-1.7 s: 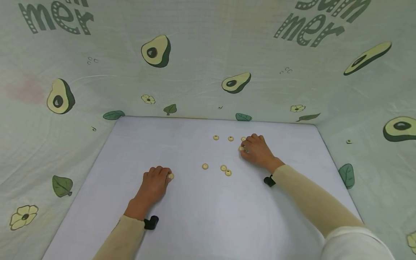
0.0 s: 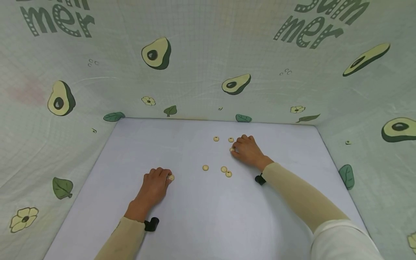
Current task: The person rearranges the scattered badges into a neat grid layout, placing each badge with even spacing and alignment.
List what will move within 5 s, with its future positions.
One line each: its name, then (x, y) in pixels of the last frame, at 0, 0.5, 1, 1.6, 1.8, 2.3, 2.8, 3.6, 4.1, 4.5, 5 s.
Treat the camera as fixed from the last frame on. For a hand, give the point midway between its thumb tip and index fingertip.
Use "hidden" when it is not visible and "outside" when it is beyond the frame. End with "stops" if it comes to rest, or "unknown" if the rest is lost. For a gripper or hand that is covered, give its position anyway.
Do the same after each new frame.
round cream badge: (229, 174) (229, 174) (229, 174) (229, 174) (229, 174) (229, 173) (230, 172) (231, 170) (232, 155) (231, 151) (220, 149)
right hand: (234, 151) (234, 151) (236, 150) (237, 159) (232, 166) (230, 175) (233, 174) (233, 172) (236, 156) (234, 152) (222, 150)

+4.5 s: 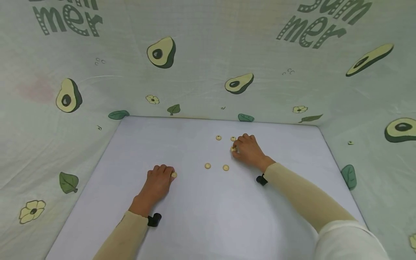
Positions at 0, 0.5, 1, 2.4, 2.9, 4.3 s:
round cream badge: (233, 149) (222, 148) (219, 147) stops
right hand: (236, 151) (224, 149) (220, 148) (227, 151) (228, 167) (231, 167)

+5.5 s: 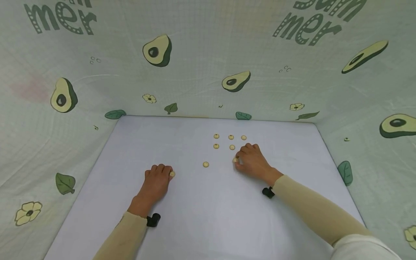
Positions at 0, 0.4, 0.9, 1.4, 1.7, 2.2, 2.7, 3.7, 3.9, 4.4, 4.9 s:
round cream badge: (235, 160) (246, 158) (248, 159) (247, 159) (247, 159) (247, 159) (247, 159) hidden hidden (247, 159) (247, 159)
right hand: (239, 161) (250, 160) (251, 160) (250, 160) (251, 160) (250, 160) (250, 160) (237, 153) (226, 154) (208, 163) (206, 165)

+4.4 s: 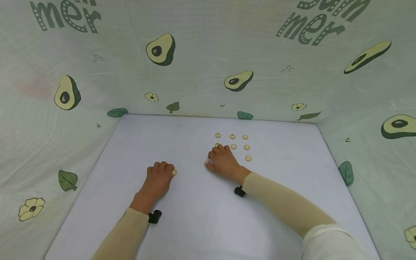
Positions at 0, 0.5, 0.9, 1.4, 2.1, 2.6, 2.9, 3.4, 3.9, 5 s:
round cream badge: (207, 163) (207, 163) (207, 163) (208, 163) (207, 163) (207, 163) (211, 161) (227, 159) (240, 157) (234, 156)
right hand: (209, 162) (208, 164) (209, 164) (209, 164) (209, 165) (209, 164) (213, 162) (230, 161) (244, 160) (238, 158)

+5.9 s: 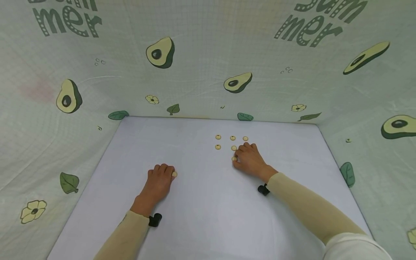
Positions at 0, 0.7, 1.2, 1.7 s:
round cream badge: (175, 174) (176, 174) (184, 167) (206, 159)
left hand: (172, 177) (172, 176) (181, 168) (203, 160)

